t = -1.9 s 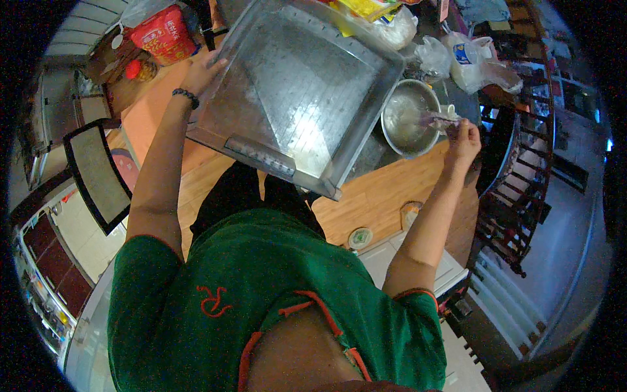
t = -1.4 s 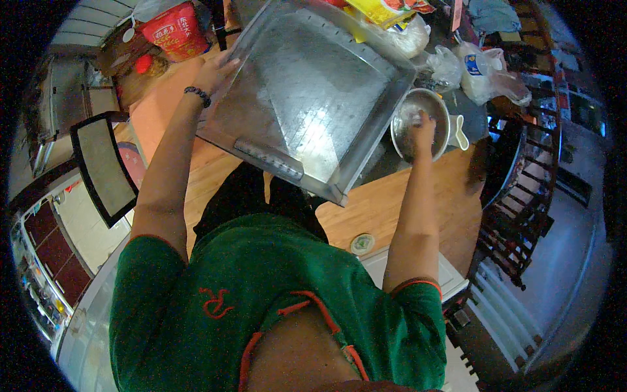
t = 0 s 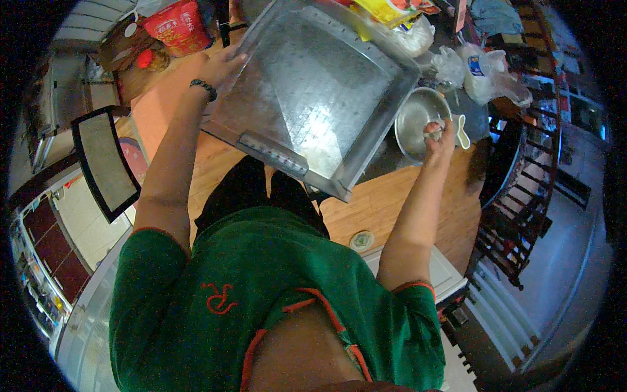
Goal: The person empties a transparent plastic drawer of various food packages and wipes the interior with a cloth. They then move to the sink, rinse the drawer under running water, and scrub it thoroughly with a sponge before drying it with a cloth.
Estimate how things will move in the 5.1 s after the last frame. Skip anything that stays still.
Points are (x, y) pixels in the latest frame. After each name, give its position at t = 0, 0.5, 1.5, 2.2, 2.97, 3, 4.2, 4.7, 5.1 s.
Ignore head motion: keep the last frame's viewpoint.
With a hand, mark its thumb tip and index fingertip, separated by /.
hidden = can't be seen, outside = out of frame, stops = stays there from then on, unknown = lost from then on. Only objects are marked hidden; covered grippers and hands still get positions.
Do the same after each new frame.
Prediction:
transparent plastic drawer: (312, 96) (314, 97) (293, 102) (294, 94) (285, 97) (287, 98) (291, 110) (300, 101) (278, 106)
white and purple cloth: (434, 132) (436, 138) (359, 65) (364, 57) (325, 71) (344, 55) (331, 167) (244, 154) (362, 137)
left hand: (248, 56)/(243, 44) (250, 57)/(246, 45) (236, 85)/(229, 62) (234, 94)/(228, 78) (228, 87)/(224, 77) (228, 86)/(224, 79) (226, 81)/(223, 70) (238, 96)/(230, 78) (199, 106)/(206, 87)
right hand: (448, 119)/(439, 119) (451, 121)/(442, 124) (361, 83)/(368, 63) (356, 61)/(361, 54) (326, 90)/(323, 81) (336, 76)/(335, 66) (336, 174)/(334, 171) (266, 158)/(256, 149) (401, 135)/(388, 123)

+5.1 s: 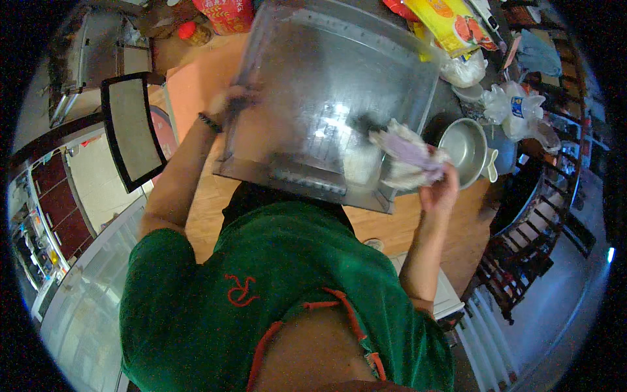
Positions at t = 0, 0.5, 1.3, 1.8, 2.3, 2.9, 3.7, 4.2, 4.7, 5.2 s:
transparent plastic drawer: (331, 108) (365, 122) (153, 154) (95, 221) (77, 212) (62, 208) (56, 223) (53, 232) (48, 232) (50, 239)
white and purple cloth: (409, 156) (426, 78) (238, 177) (122, 186) (84, 159) (61, 161) (44, 183) (41, 196) (36, 202) (40, 218)
left hand: (250, 92)/(257, 73) (234, 114)/(259, 91) (135, 207)/(128, 176) (111, 254)/(105, 237) (99, 249)/(98, 240) (76, 238)/(80, 233) (68, 242)/(72, 241) (64, 248)/(67, 248) (56, 248)/(58, 248) (56, 252)/(60, 252)
right hand: (445, 163)/(434, 148) (473, 143)/(449, 114) (264, 170)/(225, 149) (108, 184)/(108, 172) (64, 149)/(72, 149) (50, 154)/(55, 158) (36, 183)/(41, 186) (37, 199)/(40, 200) (35, 205)/(38, 202) (42, 220)/(42, 220)

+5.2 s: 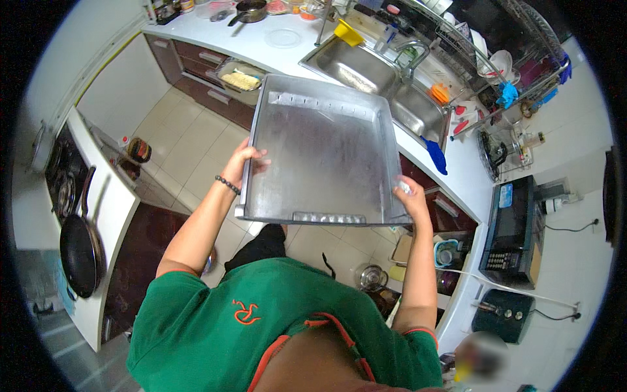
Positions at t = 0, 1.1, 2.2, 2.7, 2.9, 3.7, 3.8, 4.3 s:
transparent plastic drawer: (323, 154) (350, 101) (349, 117) (348, 118) (349, 117) (350, 109) (350, 108) (359, 84)
white and purple cloth: (403, 187) (408, 127) (414, 127) (414, 129) (415, 129) (410, 126) (410, 126) hidden
left hand: (257, 156)/(257, 138) (295, 30)/(287, 40) (298, 10)/(302, 11) (299, 8)/(302, 11) (305, 3)/(310, 7) (334, 38)/(332, 41) (332, 40)/(330, 43) (322, 59)/(324, 42)
right hand: (393, 190)/(395, 180) (403, 127)/(405, 121) (410, 130)/(409, 123) (409, 133)/(410, 126) (409, 132)/(410, 124) (406, 129)/(406, 122) (405, 127)/(407, 121) (412, 91)/(416, 84)

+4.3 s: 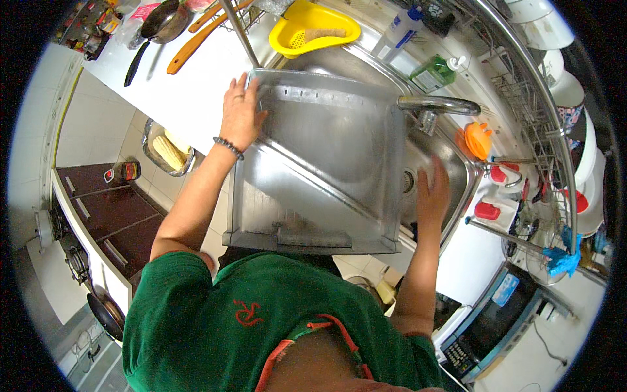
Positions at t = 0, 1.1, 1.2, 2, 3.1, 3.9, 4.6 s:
transparent plastic drawer: (321, 162) (321, 165) (321, 165) (310, 156) (316, 154) (321, 156) (321, 154)
white and purple cloth: hidden (360, 140) (359, 132) (350, 101) (311, 111) (388, 136) (388, 173)
left hand: (260, 110)/(257, 79) (327, 127)/(329, 123) (312, 126)/(317, 117) (249, 122)/(250, 88) (260, 108)/(259, 77) (255, 108)/(255, 78) (254, 109)/(254, 78)
right hand: (419, 171)/(432, 155) (368, 127)/(374, 117) (367, 124)/(374, 113) (331, 112)/(332, 93) (304, 130)/(306, 110) (387, 160)/(388, 150) (392, 194)/(389, 185)

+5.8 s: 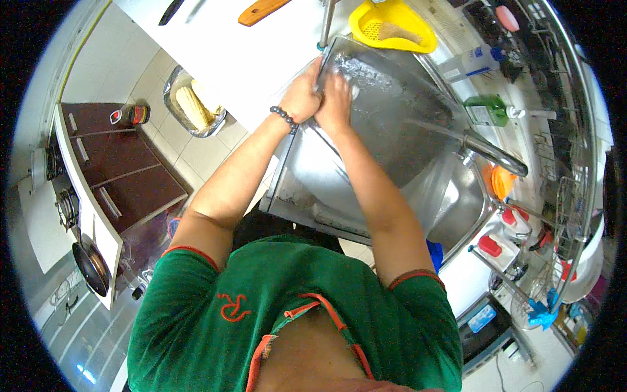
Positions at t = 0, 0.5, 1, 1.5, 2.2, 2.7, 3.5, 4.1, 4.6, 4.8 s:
transparent plastic drawer: (362, 147) (365, 146) (370, 146) (370, 146) (370, 146) (370, 146) (370, 146) (354, 159) (351, 178) (354, 178)
white and purple cloth: (347, 88) (404, 109) (415, 128) (384, 127) (414, 148) (394, 117) (449, 195) (437, 194) (442, 205) (445, 203)
chrome faucet handle: (466, 157) (466, 157) (472, 153) (473, 145) (472, 156) stops
left hand: (316, 89)/(321, 57) (321, 82)/(334, 56) (424, 113)/(423, 119) (393, 113)/(393, 119) (419, 141)/(418, 122) (401, 111)/(397, 117) (348, 126)/(357, 107) (297, 101)/(292, 84) (297, 98)/(305, 86) (317, 90)/(319, 100)
right hand: (321, 95)/(327, 75) (417, 112)/(415, 107) (449, 153)/(455, 146) (453, 135)/(456, 137) (434, 136)/(417, 121) (404, 114)/(389, 111) (442, 188)/(448, 186) (433, 189)/(437, 184) (439, 206)/(440, 195) (440, 210)/(439, 198)

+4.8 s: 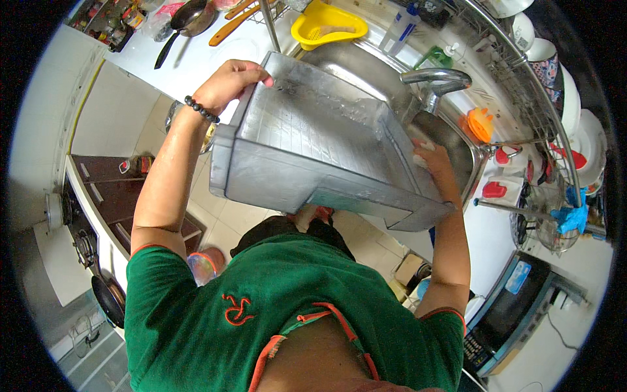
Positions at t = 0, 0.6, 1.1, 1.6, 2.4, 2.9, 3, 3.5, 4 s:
transparent plastic drawer: (323, 145) (362, 112) (376, 96) (378, 96) (352, 115) (343, 155) (342, 154) (345, 152) (340, 150)
white and purple cloth: (421, 152) hidden hidden hidden hidden (425, 197) (421, 195) (420, 200) (412, 217)
left hand: (265, 74)/(270, 83) (319, 16)/(316, 25) outside/(348, 1) outside outside (251, 144)/(267, 132) (252, 150)/(267, 140) (261, 161)/(276, 151) (407, 204)/(398, 178)
right hand: (419, 160)/(414, 149) (414, 169)/(411, 154) (395, 160)/(392, 145) (393, 163)/(390, 150) (414, 169)/(410, 160) (417, 194)/(426, 181) (412, 193)/(423, 180) (427, 190)/(427, 187) (406, 217)/(411, 204)

